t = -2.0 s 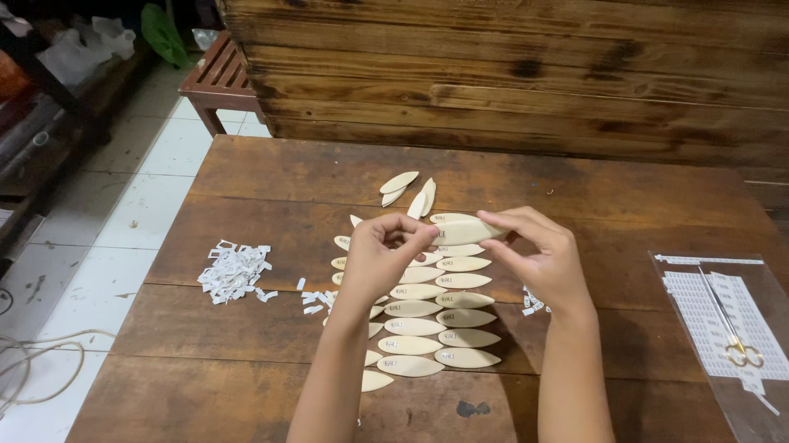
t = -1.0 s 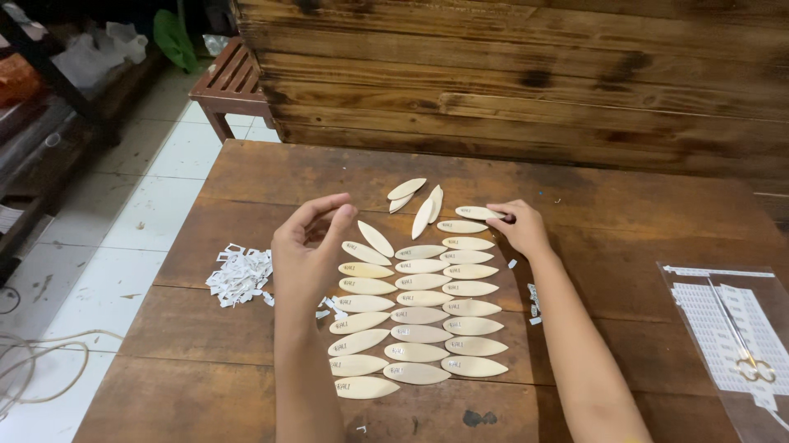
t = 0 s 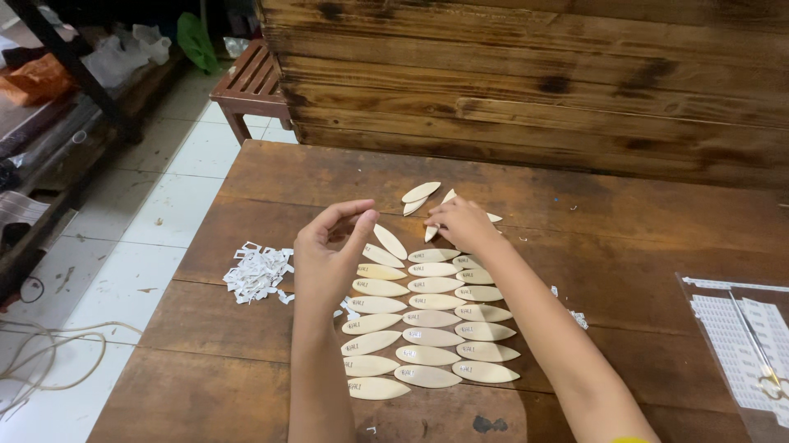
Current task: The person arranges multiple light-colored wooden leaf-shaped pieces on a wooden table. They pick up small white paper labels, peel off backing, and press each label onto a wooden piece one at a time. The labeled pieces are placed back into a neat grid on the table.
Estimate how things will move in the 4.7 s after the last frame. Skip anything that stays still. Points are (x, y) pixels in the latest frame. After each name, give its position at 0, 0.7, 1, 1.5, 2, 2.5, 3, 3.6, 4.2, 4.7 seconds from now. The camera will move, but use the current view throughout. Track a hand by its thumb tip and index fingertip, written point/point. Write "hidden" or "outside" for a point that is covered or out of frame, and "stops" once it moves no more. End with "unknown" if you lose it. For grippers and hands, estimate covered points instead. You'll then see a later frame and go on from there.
leaf-shaped wooden piece: (433, 226) (453, 260) (472, 256) (444, 342) (467, 420) stops
leaf-shaped wooden piece: (390, 241) (390, 241) (390, 241) (390, 241) (390, 241) (396, 245) (441, 227) (545, 265) stops
left hand: (375, 215)/(373, 204) (436, 249)/(436, 240) (446, 252)/(443, 245) (409, 242)/(407, 237) (390, 250)/(390, 248) (386, 244)/(383, 231) (436, 240)/(430, 231) (423, 371)/(402, 314) (428, 364)/(404, 305) (428, 354)/(405, 298)
right hand: (442, 232)/(432, 227) (460, 265)/(457, 258) (494, 271)/(477, 247) (474, 356)/(470, 336) (479, 434)/(479, 417) (477, 384)/(476, 374) (495, 285)/(491, 265) (546, 256)/(546, 238) (445, 336)/(485, 280) (434, 317)/(467, 260)

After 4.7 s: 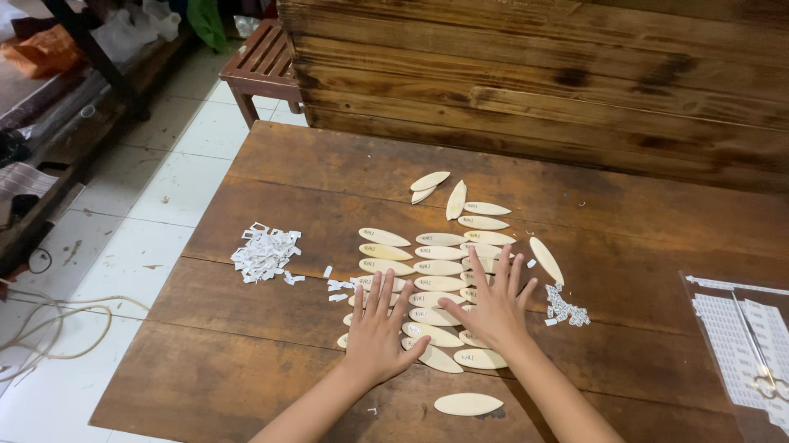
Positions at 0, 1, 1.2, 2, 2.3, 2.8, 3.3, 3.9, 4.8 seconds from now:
leaf-shaped wooden piece: (469, 404) (469, 404) (469, 404) (433, 373) (425, 360) stops
batch of labeled wooden leaf pieces: (438, 299) (423, 274) stops
small printed sticker label: hidden hidden hidden hidden hidden hidden (556, 289) (450, 277) (463, 245)
left hand: (430, 336)/(411, 281) (418, 310)/(395, 261) (416, 307)/(393, 258) (429, 389)/(418, 361) (411, 372)/(406, 354) (411, 371)/(410, 354) (414, 376)/(410, 351) (456, 291)/(451, 282) (462, 248)/(454, 243)
right hand: (437, 301)/(472, 247) (423, 270)/(444, 234) (424, 267)/(443, 232) (439, 381)/(433, 366) (446, 349)/(438, 341) (554, 299)/(556, 297) (562, 298)/(557, 288) (451, 277)/(449, 261) (466, 246)/(473, 242)

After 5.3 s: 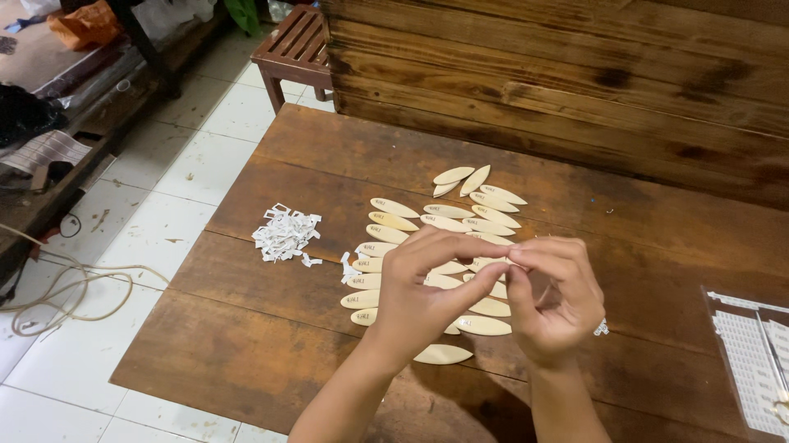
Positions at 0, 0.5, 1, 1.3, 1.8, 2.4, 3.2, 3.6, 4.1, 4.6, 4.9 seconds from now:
small printed sticker label: (509, 258) (515, 272) (516, 281) (518, 288) (514, 268) (506, 273) (498, 265) (490, 250) (487, 250) (514, 216) (538, 227)
left hand: (505, 264)/(502, 254) (510, 280)/(509, 267) (513, 286)/(511, 279) (514, 293)/(511, 288) (513, 275)/(509, 273) (503, 276)/(504, 237) (494, 270)/(491, 249) (488, 261)/(480, 242) (485, 256)/(482, 244) (491, 257)/(487, 249) (488, 277)/(483, 259)
right hand: (515, 262)/(514, 259) (521, 279)/(519, 274) (526, 287)/(522, 281) (529, 292)/(524, 288) (518, 275)/(520, 275) (513, 270)/(509, 280) (495, 257)/(485, 254) (510, 245)/(499, 243) (491, 245)/(493, 246) (491, 247)/(520, 215) (514, 253)/(541, 227)

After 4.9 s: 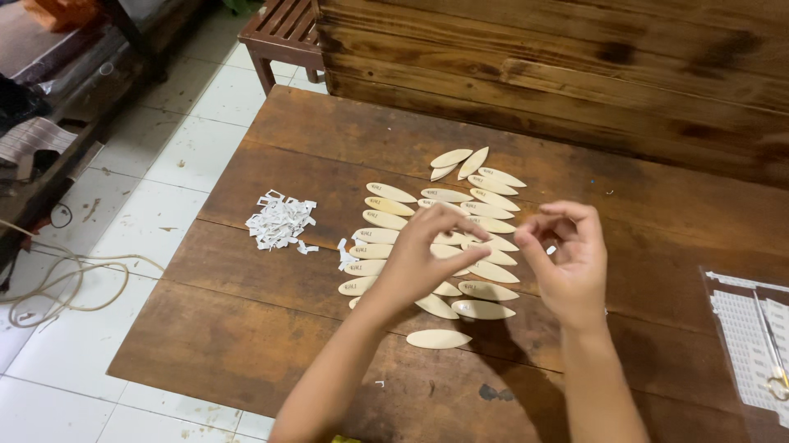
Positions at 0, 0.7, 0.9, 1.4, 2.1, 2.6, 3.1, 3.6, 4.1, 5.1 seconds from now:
leaf-shaped wooden piece: (439, 338) (445, 334) (455, 319) (466, 259) (458, 262) (464, 253) stops
small printed sticker label: (539, 208) (518, 217) (514, 219) (503, 224) (466, 250) (442, 267) stops
left hand: (487, 260)/(482, 242) (432, 343)/(425, 324) (440, 328)/(432, 311) (442, 271)/(446, 266) (437, 267)/(445, 257) (440, 274)/(449, 258) stops
right hand: (513, 235)/(542, 207) (537, 305)/(540, 290) (498, 310)/(509, 276) (479, 256)/(507, 224) (460, 267)/(466, 268) (448, 274)/(456, 270) stops

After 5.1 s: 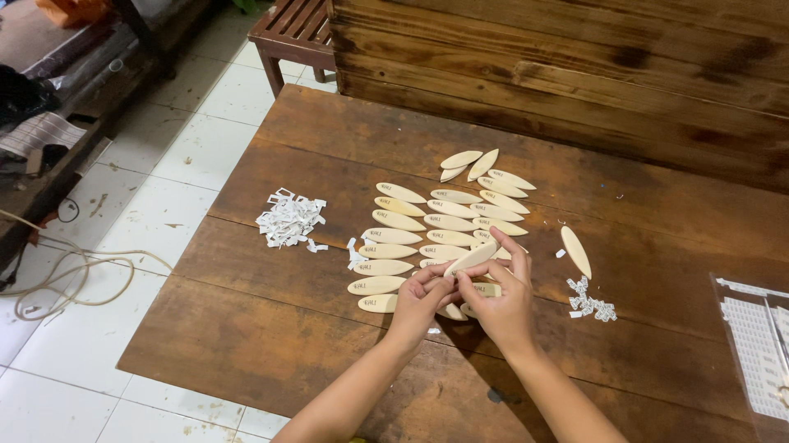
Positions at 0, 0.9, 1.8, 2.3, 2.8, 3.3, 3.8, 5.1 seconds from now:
leaf-shaped wooden piece: (472, 257) (462, 259) (470, 262) (470, 265) (456, 267) (460, 269) (457, 270) (405, 176)
small printed sticker label: (452, 271) (446, 271) (452, 277) (455, 276) (440, 273) (444, 270) (441, 270) (390, 172)
left hand: (453, 280)/(458, 264) (449, 275)/(451, 265) (451, 282)/(452, 270) (453, 278)/(455, 267) (445, 272)/(441, 267) (435, 263)/(440, 255) (445, 272)/(437, 260) (396, 255)/(409, 279)
right hand: (461, 276)/(465, 273) (456, 273)/(461, 274) (458, 278)/(479, 269) (462, 273)/(487, 261) (459, 278)/(457, 257) (462, 278)/(460, 260) (462, 278)/(462, 261) (425, 187)/(423, 186)

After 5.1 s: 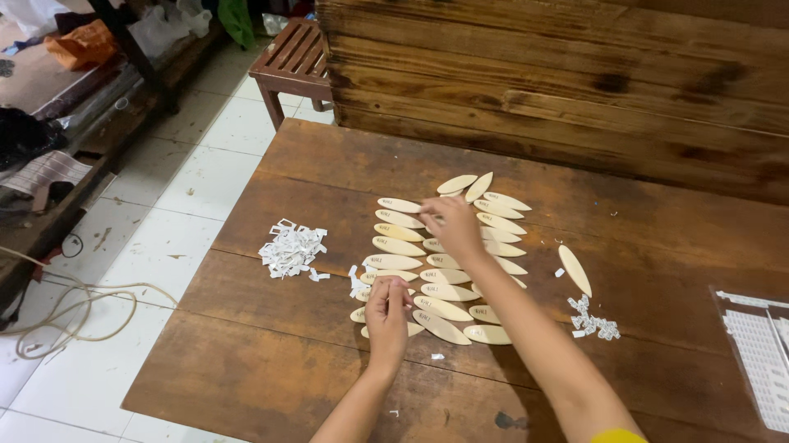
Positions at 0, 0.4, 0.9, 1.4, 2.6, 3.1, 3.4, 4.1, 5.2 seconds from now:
leaf-shaped wooden piece: (574, 269) (576, 269) (502, 305) (468, 379) stops
small printed sticker label: hidden hidden hidden hidden hidden (581, 311) (594, 312) (535, 328) (488, 314)
left hand: (396, 283)/(410, 306) (404, 287)/(412, 297) (400, 282)/(411, 291) (403, 283)/(410, 284) (408, 286)/(416, 287) (411, 288)/(419, 288) (416, 290)/(424, 290) (531, 327)/(527, 321) (484, 312)/(481, 317)
right hand: (422, 214)/(420, 213) (568, 259)/(574, 253) (518, 324)/(512, 300) (538, 292)/(544, 290) (590, 311)/(592, 300) (584, 312)/(586, 311) (593, 312)/(596, 312) (542, 341)/(549, 338) (494, 317)/(495, 317)

